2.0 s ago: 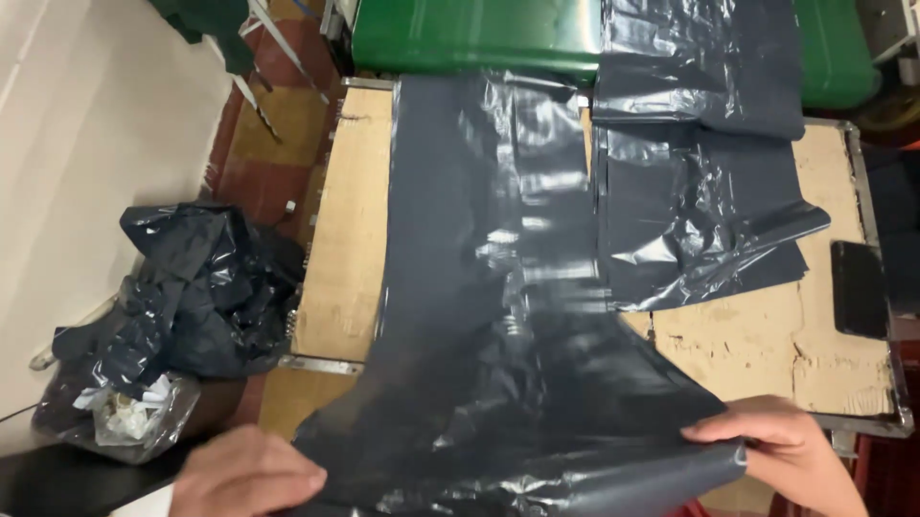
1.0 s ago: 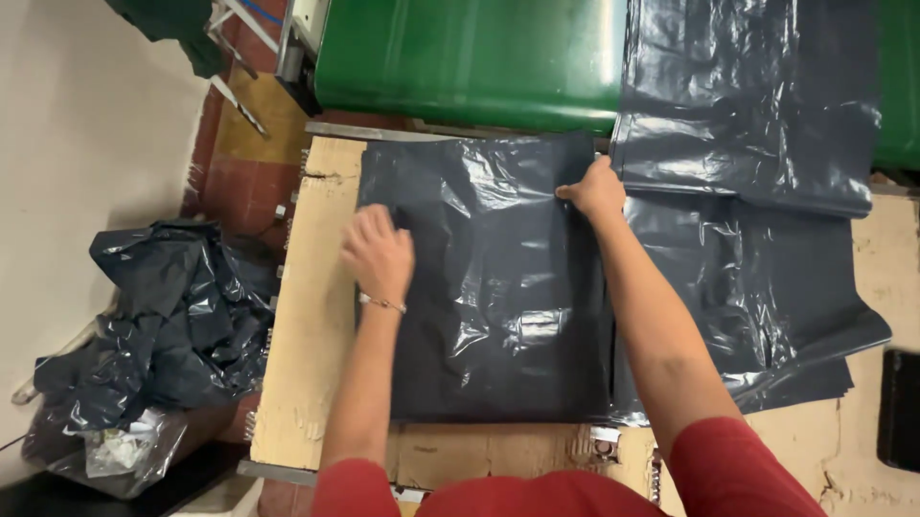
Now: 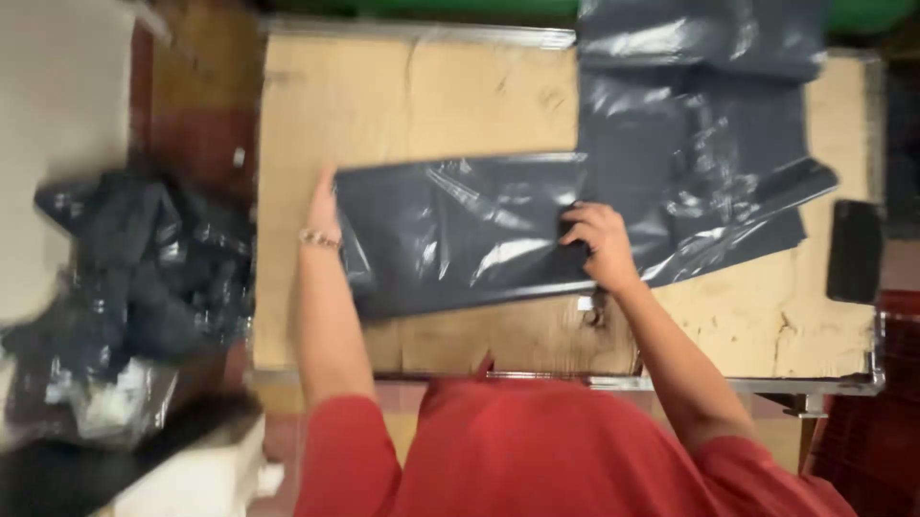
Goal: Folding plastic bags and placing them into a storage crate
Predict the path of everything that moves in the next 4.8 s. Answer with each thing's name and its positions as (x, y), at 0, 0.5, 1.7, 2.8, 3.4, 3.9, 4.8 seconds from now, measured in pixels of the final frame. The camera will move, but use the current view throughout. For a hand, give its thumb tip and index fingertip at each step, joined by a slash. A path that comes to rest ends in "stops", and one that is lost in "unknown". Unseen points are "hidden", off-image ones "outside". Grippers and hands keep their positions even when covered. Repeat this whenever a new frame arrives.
black plastic bag batch: (460, 234) (463, 230) (417, 271) (427, 272) stops
black plastic bag batch: (697, 93) (697, 93) (697, 93) (703, 274) (624, 181) (625, 191) (638, 178)
left hand: (338, 184)/(322, 165) (398, 320)/(377, 284) (393, 256)/(361, 227) (709, 482)/(741, 472) (557, 63)/(608, 82) (543, 191)/(534, 193) (540, 268)/(540, 267)
right hand: (565, 248)/(566, 247) (590, 273)/(572, 255) (691, 271)/(699, 265) outside/(896, 411) (837, 145)/(835, 137) (792, 150)/(814, 146) (769, 311)/(784, 312)

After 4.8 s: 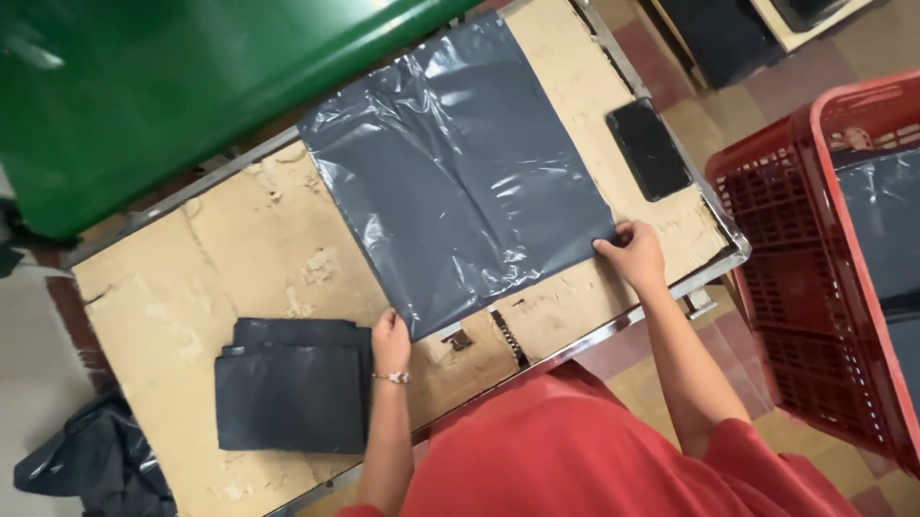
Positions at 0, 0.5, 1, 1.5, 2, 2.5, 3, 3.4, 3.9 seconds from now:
black plastic bag batch: (457, 180) (452, 185) (450, 186) (430, 186) (430, 165) (467, 217) (472, 248) (482, 246) (538, 225)
left hand: (401, 312)/(405, 309) (417, 317)/(414, 320) (427, 312)/(396, 315) (504, 222)/(480, 179) (474, 202)/(479, 184) (352, 150)/(372, 160) (393, 265)/(363, 253) (492, 328)/(483, 328) (490, 214)/(471, 219)
right hand: (596, 244)/(614, 235) (583, 243)/(606, 234) (608, 215)/(606, 201) (477, 101)/(505, 66) (468, 61)/(484, 65) (546, 168)/(541, 155) (594, 249)/(569, 220) (490, 325)/(474, 294) (590, 268)/(587, 274)

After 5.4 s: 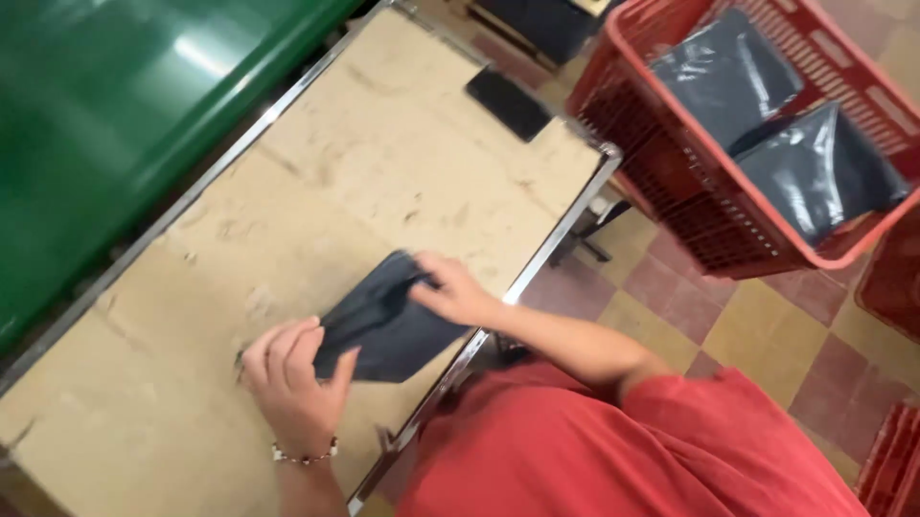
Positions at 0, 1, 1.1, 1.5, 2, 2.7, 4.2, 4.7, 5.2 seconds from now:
black plastic bag batch: outside outside outside outside (10, 365) (185, 409) (148, 464) outside (176, 348)
black plastic bag batch: outside outside outside outside (313, 127) stops
left hand: (344, 344)/(315, 334) (163, 263)/(173, 265) (136, 260)/(151, 261) (51, 310)/(88, 285) (187, 457)/(189, 450) (249, 417)/(204, 426) (362, 513)/(316, 504) outside outside/(26, 405)
right hand: (414, 285)/(419, 282) (329, 155)/(322, 152) (281, 126)/(274, 137) (249, 78)/(268, 112) (358, 286)/(348, 323) (375, 363)/(354, 333) (331, 415)/(304, 374) (465, 355)/(441, 361) (210, 236)/(213, 226)

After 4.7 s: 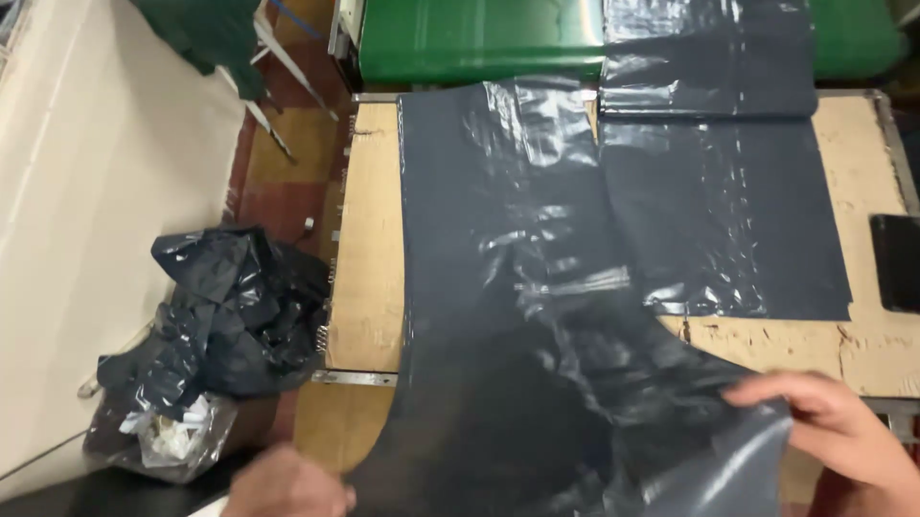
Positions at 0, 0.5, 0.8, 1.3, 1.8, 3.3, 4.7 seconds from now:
black plastic bag batch: (532, 337) (517, 188) (515, 191) (508, 190) (505, 224) (500, 299) (470, 291)
black plastic bag batch: (719, 144) (719, 144) (719, 144) (719, 144) (719, 144) (719, 144) (697, 177)
left hand: (357, 488)/(334, 486) (395, 128)/(411, 134) (409, 163)/(398, 164) (439, 153)/(413, 138) (452, 217)/(439, 225) (444, 266)/(431, 275) (736, 338)/(732, 299)
right hand: (762, 413)/(733, 395) (583, 143)/(590, 139) (562, 126)/(584, 117) (554, 117)/(574, 109) (594, 220)/(594, 215) (648, 319)/(634, 318) (800, 268)/(813, 272)

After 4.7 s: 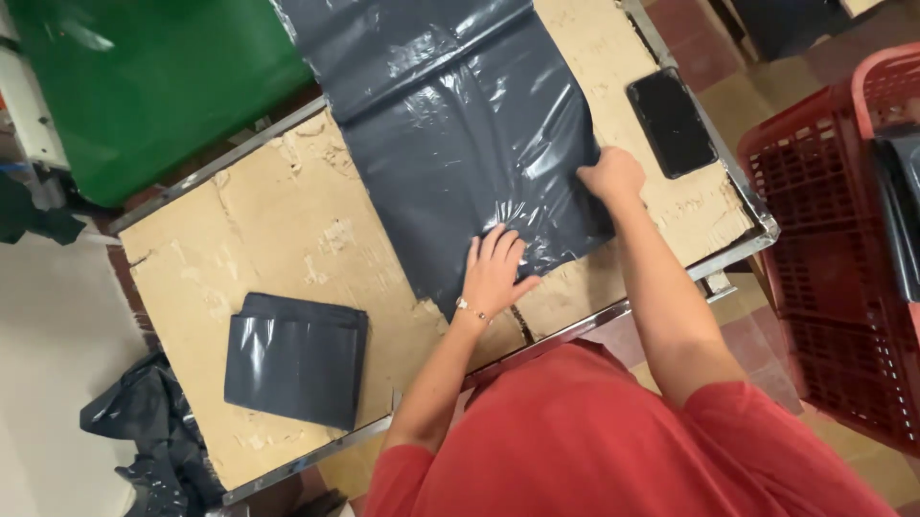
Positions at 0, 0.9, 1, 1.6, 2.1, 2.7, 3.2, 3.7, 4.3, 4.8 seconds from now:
black plastic bag batch: (460, 122) (447, 77) (448, 66) (559, 269) (484, 176) (482, 170) (505, 215) (511, 202) (520, 205) (584, 206)
left hand: (538, 279)/(521, 244) (443, 265)/(445, 245) (441, 257)/(442, 247) (439, 416)/(455, 393) (349, 133)/(347, 142) (497, 153)/(488, 138) (375, 246)/(395, 231) (416, 290)/(420, 281) (498, 304)/(499, 302) (499, 181)/(518, 208)
right hand: (580, 171)/(597, 165) (579, 174)/(594, 164) (576, 165)/(588, 153) (792, 276)/(759, 237) (501, 51)/(519, 22) (492, 37)/(492, 20) (606, 182)/(596, 151) (617, 169)/(612, 157) (590, 248)/(578, 226) (626, 274)/(619, 279)

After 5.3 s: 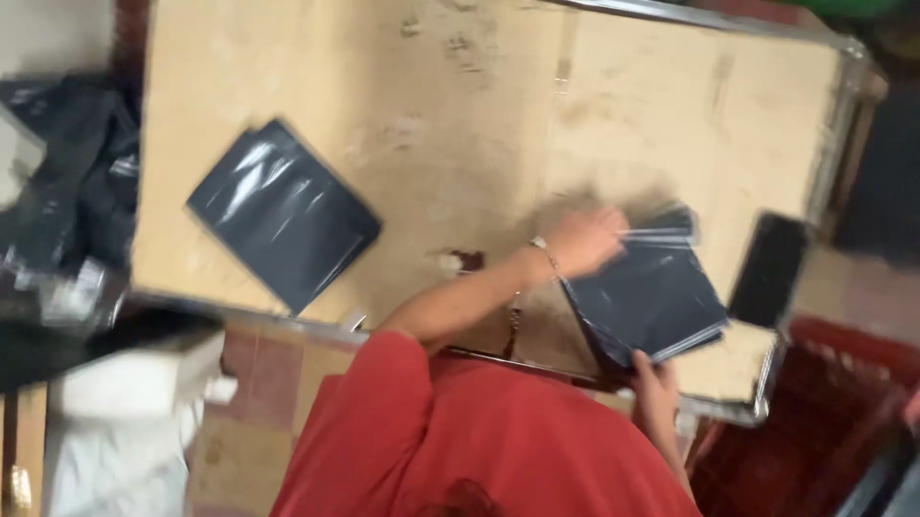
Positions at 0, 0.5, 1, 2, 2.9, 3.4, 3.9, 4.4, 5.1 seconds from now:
black plastic bag batch: (285, 217) (274, 217) (252, 215) (284, 223) outside outside hidden hidden hidden
black plastic bag batch: (644, 294) (547, 288) (366, 230) (279, 213) outside outside outside hidden hidden
left hand: (626, 252)/(612, 242) (270, 169)/(240, 149) (204, 158)/(217, 151) (276, 177)/(242, 132) outside outside (634, 235)/(632, 234) (336, 0)/(356, 15) outside/(285, 6)
right hand: (642, 356)/(649, 358) (600, 305)/(605, 302) (403, 276)/(431, 266) (260, 314)/(249, 282) outside outside (660, 456)/(655, 425) (584, 104)/(575, 96) (590, 60)/(586, 77)

